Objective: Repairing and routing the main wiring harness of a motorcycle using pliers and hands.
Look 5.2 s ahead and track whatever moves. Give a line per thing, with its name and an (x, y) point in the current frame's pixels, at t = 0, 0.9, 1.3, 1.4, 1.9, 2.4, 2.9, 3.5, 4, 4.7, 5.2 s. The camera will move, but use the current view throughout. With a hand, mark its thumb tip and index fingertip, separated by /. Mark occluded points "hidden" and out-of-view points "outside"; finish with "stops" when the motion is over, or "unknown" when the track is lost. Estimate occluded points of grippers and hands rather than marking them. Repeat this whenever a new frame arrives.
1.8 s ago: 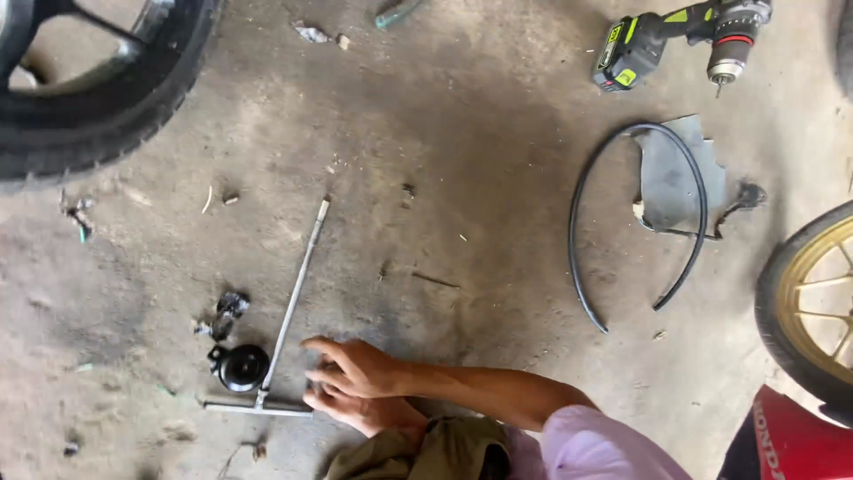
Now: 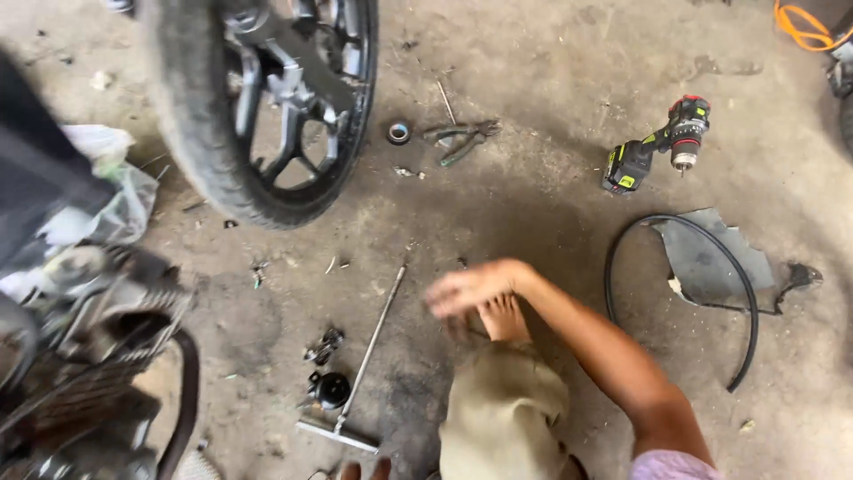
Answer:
white connector with colored wires: hidden (306, 4) (306, 5) outside outside (344, 211) outside outside outside outside outside
blue wire: hidden hidden hidden hidden hidden (473, 252) outside outside (314, 479) (312, 477) outside
left hand: outside/(381, 443) (424, 233)/(383, 184) (410, 227)/(383, 186) (418, 230)/(382, 185) (425, 198)/(393, 192) (364, 289)/(393, 292) outside outside outside outside outside
right hand: (429, 311)/(422, 298) (334, 73)/(326, 51) (314, 34)/(312, 28) outside outside (353, 115)/(352, 82) outside/(285, 469) outside outside outside outside

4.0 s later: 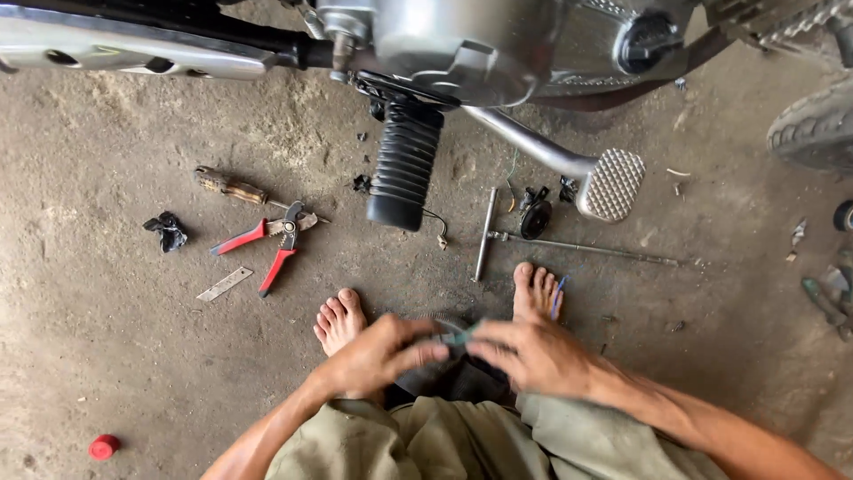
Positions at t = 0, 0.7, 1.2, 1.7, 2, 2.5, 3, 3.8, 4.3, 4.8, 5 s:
white connector with colored wires: (450, 339) (281, 260) (45, 258) stops
blue wire: (557, 296) (554, 290) (490, 348) (495, 318) (551, 296) hidden hidden hidden hidden hidden hidden
red-handled wire stripper: (276, 237) (276, 237) (276, 237) (289, 237) (396, 258) (480, 281) (482, 281) (482, 289) (471, 299) stops
left hand: (444, 356)/(444, 354) (206, 295)/(221, 300) (325, 322)/(334, 286) (303, 275)/(250, 230) (401, 306)/(378, 242) (474, 328)/(450, 238) (476, 323)/(455, 243) (489, 323)/(456, 244) (489, 328)/(452, 246) (487, 326)/(454, 245) (479, 314)/(458, 250)
right hand: (475, 351)/(472, 350) (548, 296)/(526, 286) (486, 303)/(469, 314) (476, 267)/(471, 255) (453, 273)/(453, 256) (499, 284)/(495, 277) (521, 278)/(515, 270) (520, 283)/(504, 276) (520, 279)/(507, 263) (517, 287)/(508, 277) (516, 279)/(507, 267)

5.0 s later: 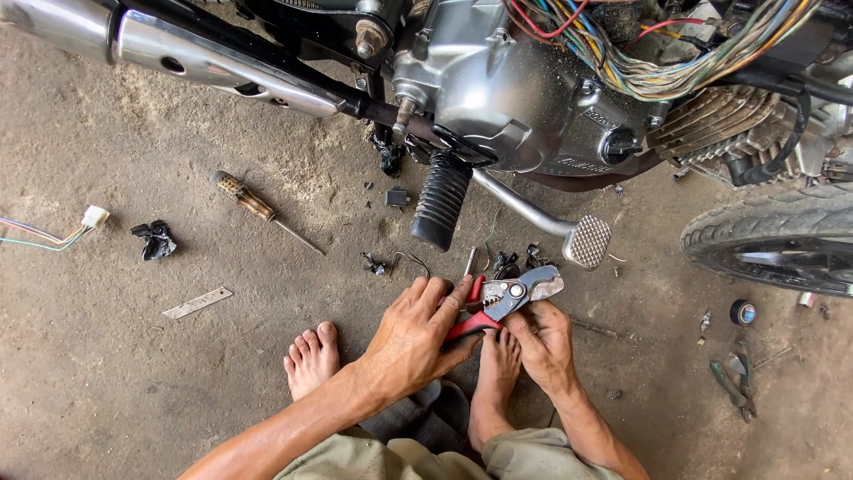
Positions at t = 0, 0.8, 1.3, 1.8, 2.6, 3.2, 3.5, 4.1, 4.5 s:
blue wire: hidden (527, 388) (736, 247) (641, 203) (480, 245) hidden hidden hidden hidden
red-handled wire stripper: (501, 299) (293, 298) stops
right hand: (508, 314)/(499, 305) (547, 360)/(529, 346) (777, 260)/(735, 223) (826, 2)/outside (843, 5)/outside outside outside (798, 18)/(800, 42) outside

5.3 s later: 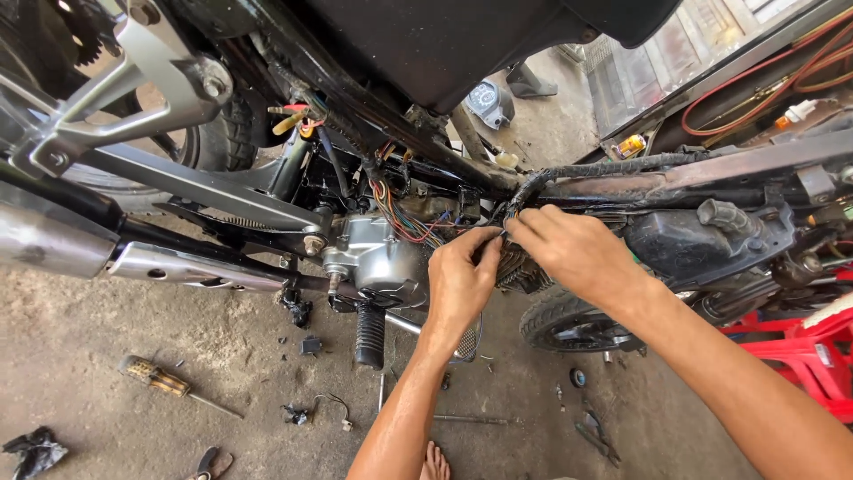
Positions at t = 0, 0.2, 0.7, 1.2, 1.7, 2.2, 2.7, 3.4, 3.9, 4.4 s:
black electrical tape roll: (578, 377) (578, 377) (578, 377) (578, 377) (578, 377) (578, 377) (578, 377) (578, 377) (564, 383) (506, 377)
blue wire: hidden hidden hidden hidden (493, 248) (499, 267) (482, 255) hidden hidden (426, 315)
left hand: (495, 239)/(502, 228) (496, 244)/(502, 233) (494, 247)/(500, 238) (495, 254)/(500, 247) (488, 255)/(491, 250) (504, 289)/(504, 282) (493, 273)/(489, 236) outside (448, 238)/(438, 238) (493, 224)/(487, 242)
right hand: (522, 238)/(514, 225) (510, 231)/(509, 233) (519, 233)/(519, 240) (525, 243)/(521, 240) (522, 243)/(514, 236) (505, 222)/(521, 250) (545, 259)/(559, 266) (519, 407)/(516, 411) (559, 383)/(575, 381) (530, 380)/(507, 367)

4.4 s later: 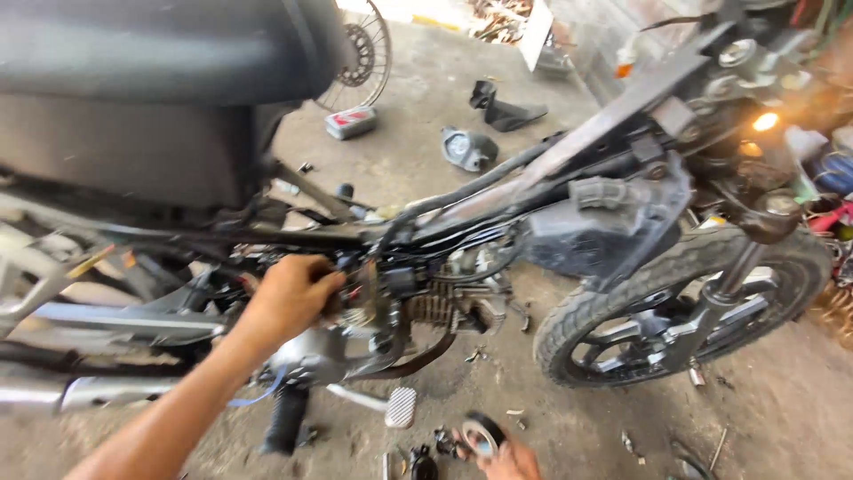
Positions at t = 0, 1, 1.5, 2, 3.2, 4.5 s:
black electrical tape roll: (481, 435) (377, 386) (385, 389) (387, 433) (393, 448) (388, 415)
blue wire: (264, 393) (301, 332) stops
left hand: (342, 280)/(339, 299) (347, 398)/(361, 356) (353, 394)/(365, 366) (353, 421)/(373, 404) (365, 439)/(355, 437) (362, 400)/(378, 391)
right hand: (501, 434)/(478, 422) (382, 430)/(376, 370) (378, 432)/(385, 371) (397, 412)/(382, 381) (390, 430)/(376, 400) (401, 405)/(393, 376)

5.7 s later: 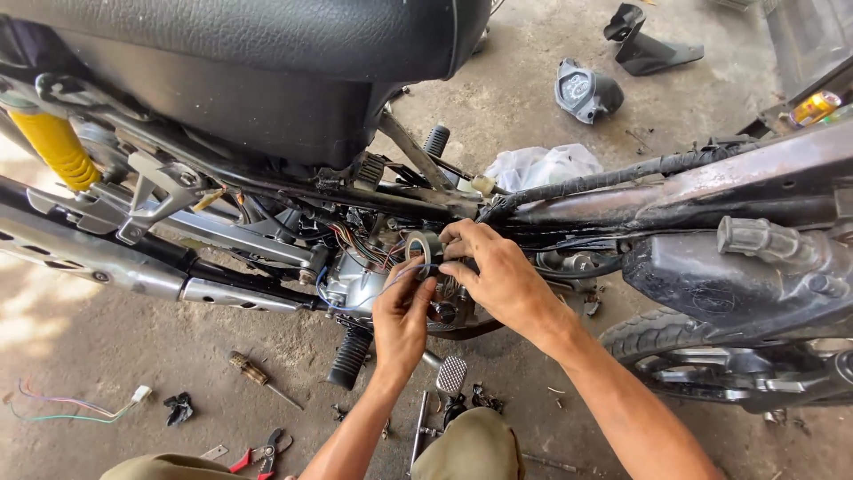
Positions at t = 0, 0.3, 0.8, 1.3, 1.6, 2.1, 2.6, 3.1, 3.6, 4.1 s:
black electrical tape roll: (422, 249) (421, 259) (434, 291) (431, 255) (446, 238) (440, 253) (428, 256) (429, 274) (435, 235) (425, 261)
blue wire: (327, 287) (321, 297) (400, 266) (412, 295) (419, 314) (432, 346) (335, 342) (354, 349) (385, 231) (356, 189)
left hand: (430, 281)/(427, 258) (425, 289)/(426, 266) (432, 321)/(418, 291) (417, 278)/(410, 238) (450, 256)/(444, 209) (439, 275)/(428, 249) (430, 287)/(422, 263) (411, 287)/(394, 280) (439, 258)/(421, 193) (426, 288)/(411, 251)
right hand: (443, 268)/(441, 237) (446, 266)/(441, 259) (445, 273)/(444, 257) (449, 278)/(448, 270) (451, 275)/(455, 275) (450, 272)/(448, 262) (451, 263)/(448, 260) (446, 273)/(443, 266) (449, 272)/(456, 271) (452, 263)/(450, 260)

